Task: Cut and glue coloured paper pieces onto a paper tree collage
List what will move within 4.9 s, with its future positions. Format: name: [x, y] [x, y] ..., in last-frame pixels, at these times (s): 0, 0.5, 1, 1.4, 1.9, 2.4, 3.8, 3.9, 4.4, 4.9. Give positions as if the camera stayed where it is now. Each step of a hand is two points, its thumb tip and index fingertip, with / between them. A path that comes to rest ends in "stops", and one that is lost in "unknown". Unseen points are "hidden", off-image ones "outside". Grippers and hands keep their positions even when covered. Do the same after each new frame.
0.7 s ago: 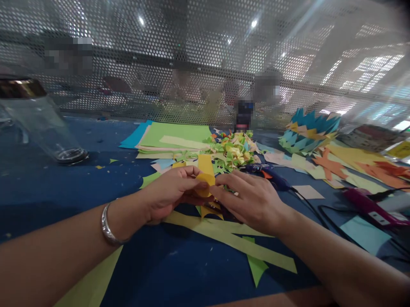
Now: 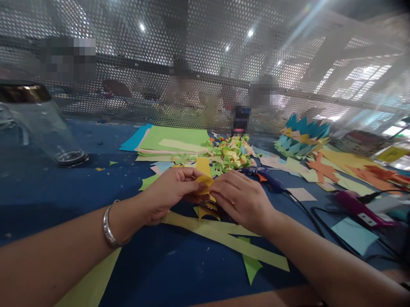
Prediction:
small yellow paper cutout: [204, 183] [208, 183] [209, 185] [206, 187] [208, 184] [207, 188] [205, 190] [203, 192] [206, 188] [210, 183]
left hand: [214, 185]/[211, 185] [220, 191]/[215, 187] [212, 187]/[212, 190] [208, 191]/[207, 194] [190, 173]/[181, 178] [235, 199]/[231, 199] [208, 197]/[210, 190] [207, 198]/[210, 193] [211, 182]/[206, 186] [212, 183]/[212, 184]
right hand: [215, 194]/[210, 194] [220, 185]/[220, 187] [218, 186]/[220, 186] [216, 189]/[217, 192] [217, 192]/[216, 196] [204, 216]/[202, 220] [210, 196]/[214, 200] [211, 193]/[216, 197] [214, 196]/[208, 194] [216, 189]/[216, 189]

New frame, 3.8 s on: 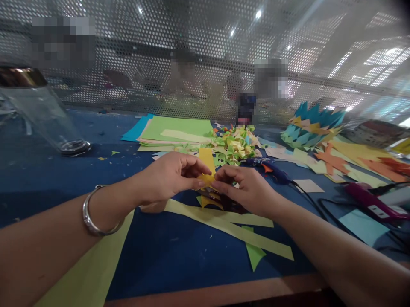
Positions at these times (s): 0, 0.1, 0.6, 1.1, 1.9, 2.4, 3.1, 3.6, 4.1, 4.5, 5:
small yellow paper cutout: [207, 179] [205, 181] [208, 177] [212, 172] [212, 175] [212, 175] [214, 177] [213, 181] [176, 189] stops
round pale pink paper cutout: [194, 182] [194, 182] [194, 182] [194, 182] [194, 182] [194, 182] [194, 182] [194, 182] [194, 182] [194, 181] [196, 159]
left hand: [210, 185]/[213, 179] [209, 186]/[213, 182] [214, 170]/[208, 175] [215, 171]/[215, 172] [216, 175]/[216, 178] [219, 172]/[218, 177] [223, 183]/[216, 188] [217, 187]/[205, 201] [190, 176]/[167, 190] [198, 179]/[192, 180] [200, 160]/[196, 153]
right hand: [212, 185]/[217, 189] [213, 182]/[218, 187] [217, 184]/[210, 182] [219, 177]/[219, 178] [216, 178]/[217, 176] [217, 179]/[218, 178] [215, 177]/[222, 180] [215, 177]/[221, 185] [216, 196]/[218, 195] [220, 194]/[220, 195] [219, 180]/[217, 180]

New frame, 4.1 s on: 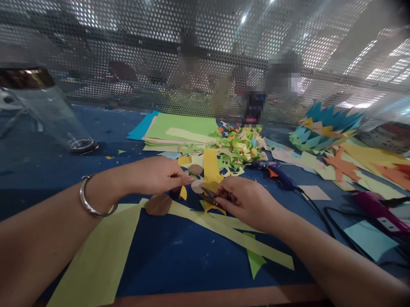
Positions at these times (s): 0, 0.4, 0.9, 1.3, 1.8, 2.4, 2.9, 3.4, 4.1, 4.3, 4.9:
round pale pink paper cutout: [198, 186] [198, 185] [202, 164] [211, 177] [213, 182] [214, 181] [211, 185] [216, 186] [219, 184] [215, 189] [212, 173]
left hand: [195, 180]/[172, 193] [203, 183]/[196, 183] [205, 165]/[201, 157] [216, 177]/[217, 182] [220, 191]/[222, 193] [220, 184]/[218, 193] [206, 194]/[202, 198] [214, 195]/[205, 198] [203, 188]/[200, 191] [217, 191]/[217, 183] [220, 176]/[216, 176]
right hand: [220, 200]/[221, 199] [223, 198]/[224, 199] [224, 186]/[221, 185] [220, 190]/[214, 190] [221, 186]/[222, 190] [221, 184]/[224, 189] [218, 190]/[221, 197] [221, 193]/[222, 197] [230, 190]/[227, 193] [228, 198]/[228, 199] [225, 188]/[220, 185]

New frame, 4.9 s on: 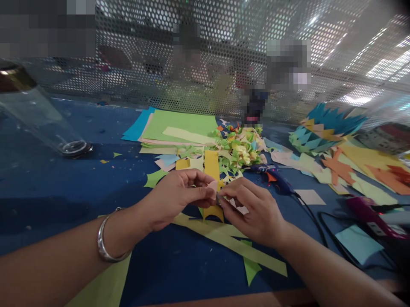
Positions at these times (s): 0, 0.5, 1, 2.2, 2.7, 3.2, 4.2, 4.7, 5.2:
small yellow paper cutout: [177, 198] [177, 198] [177, 198] [177, 198] [177, 198] [177, 198] [185, 186] [207, 191] [214, 200]
round pale pink paper cutout: [213, 188] [216, 195] [217, 195] [215, 199] [215, 204] [218, 198] [217, 199] [217, 197] [221, 201]
left hand: [220, 190]/[216, 188] [223, 193]/[218, 197] [222, 194]/[219, 197] [220, 204]/[213, 211] [218, 210]/[211, 217] [190, 187]/[189, 184] [188, 189]/[189, 189] [212, 186]/[211, 184] [217, 201]/[221, 183]
right hand: [225, 201]/[220, 198] [224, 200]/[221, 202] [223, 196]/[223, 198] [222, 198]/[224, 203] [222, 204]/[224, 209] [227, 195]/[232, 204] [224, 199]/[228, 205] stops

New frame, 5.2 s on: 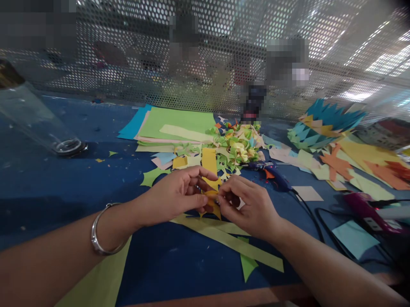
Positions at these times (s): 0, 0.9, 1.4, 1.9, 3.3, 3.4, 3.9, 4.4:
small yellow paper cutout: [210, 199] [208, 197] [209, 198] [212, 196] [214, 190] [214, 190] [215, 191] [213, 187]
left hand: [214, 199]/[218, 181] [206, 197]/[207, 190] [207, 198]/[208, 192] [217, 201]/[210, 189] [210, 189]/[216, 189] [211, 191]/[216, 190] [216, 196]/[215, 187] [217, 194]/[209, 185]

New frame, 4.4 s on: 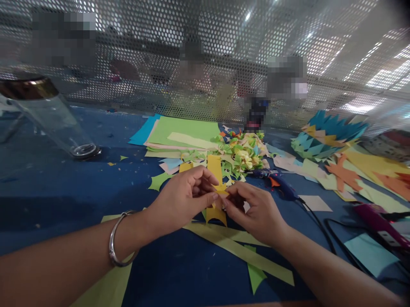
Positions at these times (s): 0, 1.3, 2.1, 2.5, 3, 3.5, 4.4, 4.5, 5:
small yellow paper cutout: [220, 190] [221, 196] [221, 195] [219, 194] [218, 195] [222, 196] [221, 196] [221, 194] [210, 188]
round pale pink paper cutout: [218, 201] [219, 204] [220, 204] hidden hidden hidden [218, 198] [216, 191] [210, 184]
left hand: [225, 196]/[217, 188] [225, 202]/[218, 200] [226, 201]/[219, 189] [222, 200]/[216, 190] [221, 201]/[217, 193] [222, 202]/[219, 194] [222, 197]/[219, 197] [220, 192]/[215, 191] [216, 185]/[209, 183]
right hand: [225, 199]/[226, 204] [227, 202]/[229, 207] [227, 203]/[228, 206] [227, 204]/[227, 207] [228, 207]/[223, 207] [231, 198]/[232, 211] [223, 199]/[224, 205] [228, 194]/[229, 197] [284, 193]/[288, 190]

